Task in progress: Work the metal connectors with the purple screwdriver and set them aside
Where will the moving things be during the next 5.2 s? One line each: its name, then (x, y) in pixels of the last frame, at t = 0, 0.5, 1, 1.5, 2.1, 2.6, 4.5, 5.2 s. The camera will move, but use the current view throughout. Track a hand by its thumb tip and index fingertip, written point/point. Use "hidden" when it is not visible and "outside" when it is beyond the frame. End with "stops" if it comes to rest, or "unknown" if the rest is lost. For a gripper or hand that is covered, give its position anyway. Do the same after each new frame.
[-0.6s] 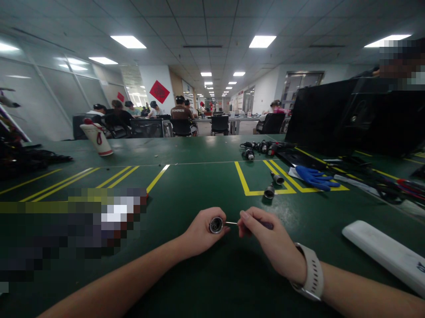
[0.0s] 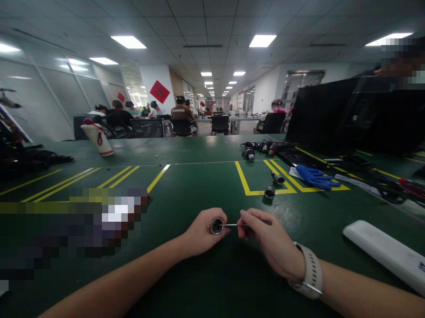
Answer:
purple screwdriver: (251, 225) (249, 225) (253, 225) (255, 225) (262, 210) (258, 201) (287, 174) (284, 170)
metal connector: (216, 227) (218, 231) (219, 231) (216, 226) (207, 211) (208, 206) (266, 173) (263, 173)
left hand: (229, 232)/(223, 231) (230, 237)/(226, 237) (231, 238)/(226, 237) (231, 233)/(224, 231) (225, 215)/(220, 214) (224, 211)/(216, 211) (271, 175)/(271, 171) (272, 179)/(266, 170)
right hand: (241, 211)/(238, 228) (240, 211)/(240, 230) (237, 215)/(239, 235) (242, 213)/(241, 230) (257, 200)/(253, 213) (249, 198)/(247, 203) (280, 172)/(281, 171) (277, 169)/(278, 165)

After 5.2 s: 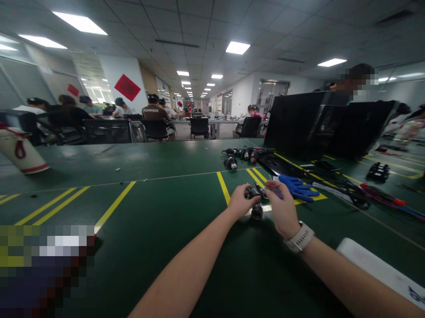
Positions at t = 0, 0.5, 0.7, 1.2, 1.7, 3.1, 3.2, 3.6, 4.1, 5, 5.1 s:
purple screwdriver: (273, 190) (259, 160) (253, 172) (247, 183) (245, 189) (241, 269) (240, 265) (242, 257) (241, 259) (242, 266) (242, 265)
metal connector: (257, 211) (257, 211) (257, 212) (258, 213) (219, 215) (198, 256) stops
left hand: (260, 197)/(252, 185) (269, 213)/(253, 188) unknown
right hand: (266, 188)/(266, 183) (253, 162)/(249, 162) (246, 173)/(242, 173) (243, 185)/(238, 186) (236, 190)/(233, 185) (220, 264)/(221, 273) (220, 261)/(220, 270) (222, 255)/(224, 262) (222, 257)/(224, 265) (223, 260)/(223, 269) (223, 259)/(224, 270)

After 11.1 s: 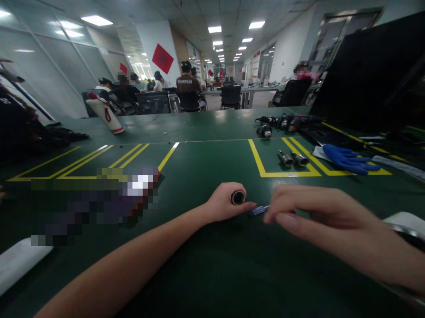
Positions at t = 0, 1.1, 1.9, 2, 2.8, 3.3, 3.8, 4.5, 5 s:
purple screwdriver: (259, 210) (284, 209) (278, 208) (278, 207) (274, 219) (274, 218) (276, 206) (275, 208) (273, 204)
left hand: (257, 207)/(244, 205) (249, 202)/(242, 201) (252, 209)/(244, 206) (251, 208)/(243, 206) (249, 204)/(241, 203) (249, 203)/(242, 202) (245, 205)/(242, 205) stops

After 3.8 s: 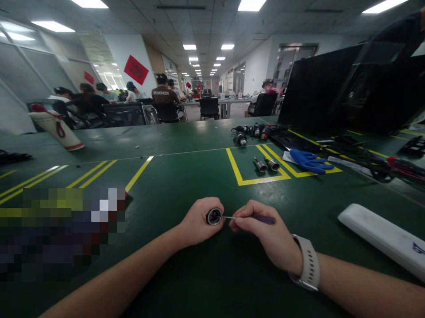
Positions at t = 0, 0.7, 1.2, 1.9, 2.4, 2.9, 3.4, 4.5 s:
purple screwdriver: (251, 218) (250, 221) (248, 217) (250, 235) (253, 232) (254, 222) (251, 229) (256, 227)
right hand: (237, 221)/(239, 224) (236, 222)/(237, 225) (235, 218)/(238, 220) (238, 232)/(235, 239) (239, 227)/(239, 237) (238, 220)/(241, 229) (237, 227)/(239, 237) (241, 228)/(245, 238)

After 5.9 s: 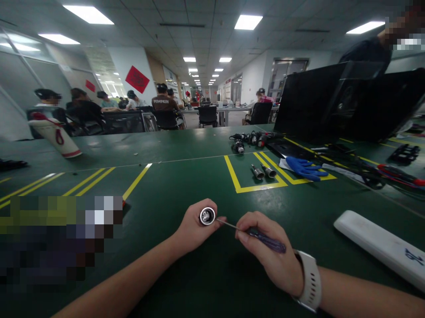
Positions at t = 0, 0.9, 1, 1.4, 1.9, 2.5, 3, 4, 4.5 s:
purple screwdriver: (254, 233) (246, 219) (243, 219) (241, 197) hidden hidden hidden (259, 276) (255, 299)
metal connector: (207, 216) (220, 222) (221, 222) (227, 196) (248, 174) (240, 173) stops
metal connector: (269, 172) (269, 172) (269, 172) (269, 172) (268, 170) (268, 169) (265, 177) (247, 299) hidden
left hand: (225, 220)/(216, 220) (224, 229)/(234, 218) (224, 230)/(233, 216) (222, 220)/(224, 195) (222, 220)/(225, 197) (222, 219)/(225, 198) (231, 167)/(232, 164) outside/(247, 273) unknown
right hand: (242, 233)/(241, 239) (229, 229)/(230, 220) (227, 232)/(230, 219) (233, 201)/(233, 198) (248, 178)/(251, 177) (267, 169)/(270, 166) (263, 176)/(265, 178) (240, 301)/(245, 289) outside/(240, 308)

